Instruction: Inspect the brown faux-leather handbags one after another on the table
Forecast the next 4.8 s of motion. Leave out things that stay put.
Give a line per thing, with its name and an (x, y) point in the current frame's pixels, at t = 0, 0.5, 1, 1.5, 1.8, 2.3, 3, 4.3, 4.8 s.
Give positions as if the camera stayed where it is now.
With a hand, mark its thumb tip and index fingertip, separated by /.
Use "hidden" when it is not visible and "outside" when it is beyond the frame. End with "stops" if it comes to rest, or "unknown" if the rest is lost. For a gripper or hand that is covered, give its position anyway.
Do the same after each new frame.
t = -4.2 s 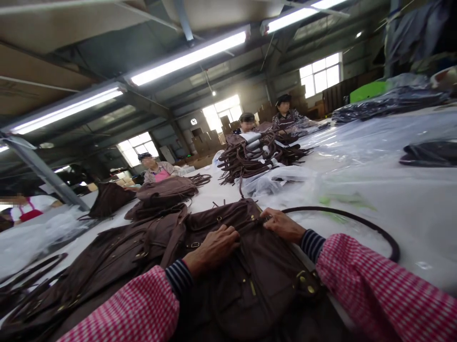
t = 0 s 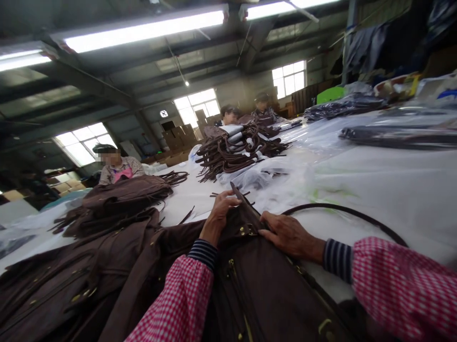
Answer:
brown faux-leather handbag: (239, 274) (239, 304) (227, 305) (229, 289) (233, 294) (235, 284) (228, 294) (230, 306) (232, 292)
left hand: (239, 202)/(239, 193) (226, 225)/(226, 208) (153, 263)/(168, 237) (176, 247)/(183, 241) (245, 248)/(267, 222) (241, 253)/(249, 255) (234, 271)/(243, 265) (239, 262)/(239, 260) (241, 252)/(239, 257)
right hand: (262, 231)/(262, 226) (263, 237)/(267, 237) (263, 235)/(267, 235) (261, 234)/(268, 239) (268, 234)/(273, 239) (273, 235)/(276, 240) (254, 241)/(252, 239) (250, 238)/(249, 238) (248, 237)/(246, 234)

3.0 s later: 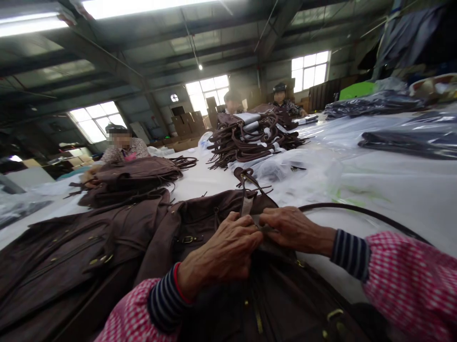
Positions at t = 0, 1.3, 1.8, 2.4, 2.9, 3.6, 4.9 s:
brown faux-leather handbag: (239, 280) (239, 291) (241, 279) (244, 267) (239, 272) (241, 280) (243, 283)
left hand: (247, 258)/(256, 254) (252, 251)/(252, 249) (255, 242)/(251, 246) (254, 237)/(256, 237) (256, 233)/(257, 236) stops
right hand: (267, 232)/(265, 230) (262, 229)/(260, 229) (260, 228)/(257, 224) (262, 233)/(259, 235) (323, 227)/(317, 227) (407, 233)/(403, 234) unknown

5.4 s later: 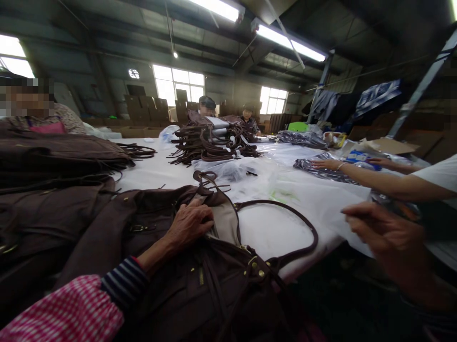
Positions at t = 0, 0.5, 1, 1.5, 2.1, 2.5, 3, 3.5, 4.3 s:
brown faux-leather handbag: (191, 264) (193, 269) (192, 269) (194, 267) (187, 248) (192, 262) (193, 274) (194, 265) (187, 218)
left hand: (212, 222)/(210, 224) (212, 223)/(211, 225) (211, 223)/(211, 226) (211, 223)/(210, 225) (207, 225)/(206, 227) (206, 221)/(205, 225) (207, 219)/(207, 225) (208, 219)/(207, 225) (196, 228)/(204, 224)
right hand: (332, 220)/(329, 217) (272, 228)/(268, 226) (270, 236)/(267, 243) (246, 215)/(246, 215) (214, 222)/(216, 227) (218, 226)/(222, 231) (221, 230)/(229, 234) (219, 227)/(224, 230) (210, 226)/(211, 225)

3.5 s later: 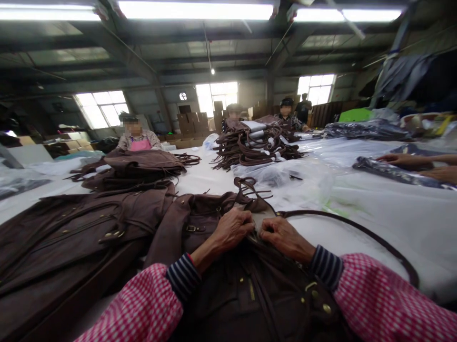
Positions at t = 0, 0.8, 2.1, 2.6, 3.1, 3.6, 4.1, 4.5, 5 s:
brown faux-leather handbag: (239, 274) (229, 223) (240, 275) (242, 271) (239, 270) (237, 259) (238, 259) (240, 280) (239, 266)
left hand: (250, 227)/(249, 232) (238, 234)/(245, 231) (250, 236)/(251, 240) (255, 220)/(253, 229) (263, 238)/(261, 244) (256, 239)/(252, 249) (257, 239)/(254, 247) stops
right hand: (262, 237)/(267, 241) (251, 234)/(253, 232) (263, 245)/(265, 245) (261, 232)/(262, 228) (262, 237)/(262, 235) (344, 214)/(341, 210) (342, 213)/(347, 212) (339, 201)/(339, 199) (266, 234)/(253, 233)

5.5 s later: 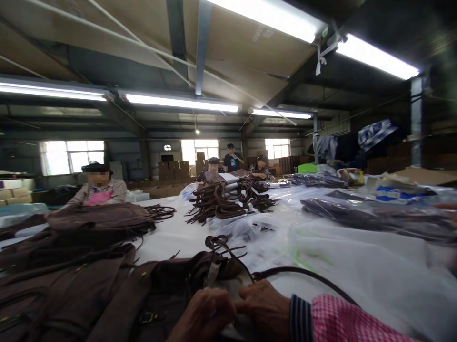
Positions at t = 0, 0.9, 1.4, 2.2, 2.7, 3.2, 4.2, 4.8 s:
brown faux-leather handbag: (207, 323) outside outside outside outside outside outside outside
right hand: (243, 323)/(235, 316) (239, 305)/(225, 308) (233, 302)/(224, 304) (229, 302)/(229, 302) (220, 299)/(218, 298) (238, 294)/(229, 287) (249, 317)/(242, 307) (245, 323)/(241, 326)

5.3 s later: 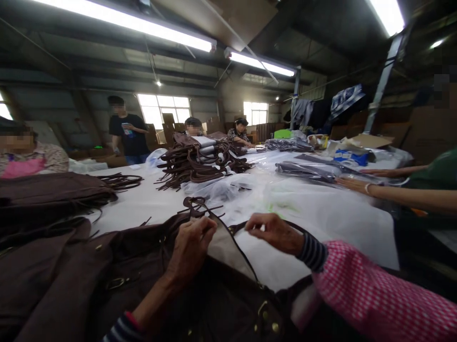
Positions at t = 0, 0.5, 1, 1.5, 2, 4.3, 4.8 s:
brown faux-leather handbag: (186, 304) (188, 299) (188, 300) (188, 312) (188, 309) hidden (181, 291)
left hand: (214, 229)/(214, 233) (224, 240)/(222, 247) (225, 244)/(222, 251) stops
right hand: (252, 232)/(248, 233) (295, 213)/(297, 216) (281, 218)/(282, 218) (280, 214)/(283, 217) (285, 197)/(278, 188) unknown

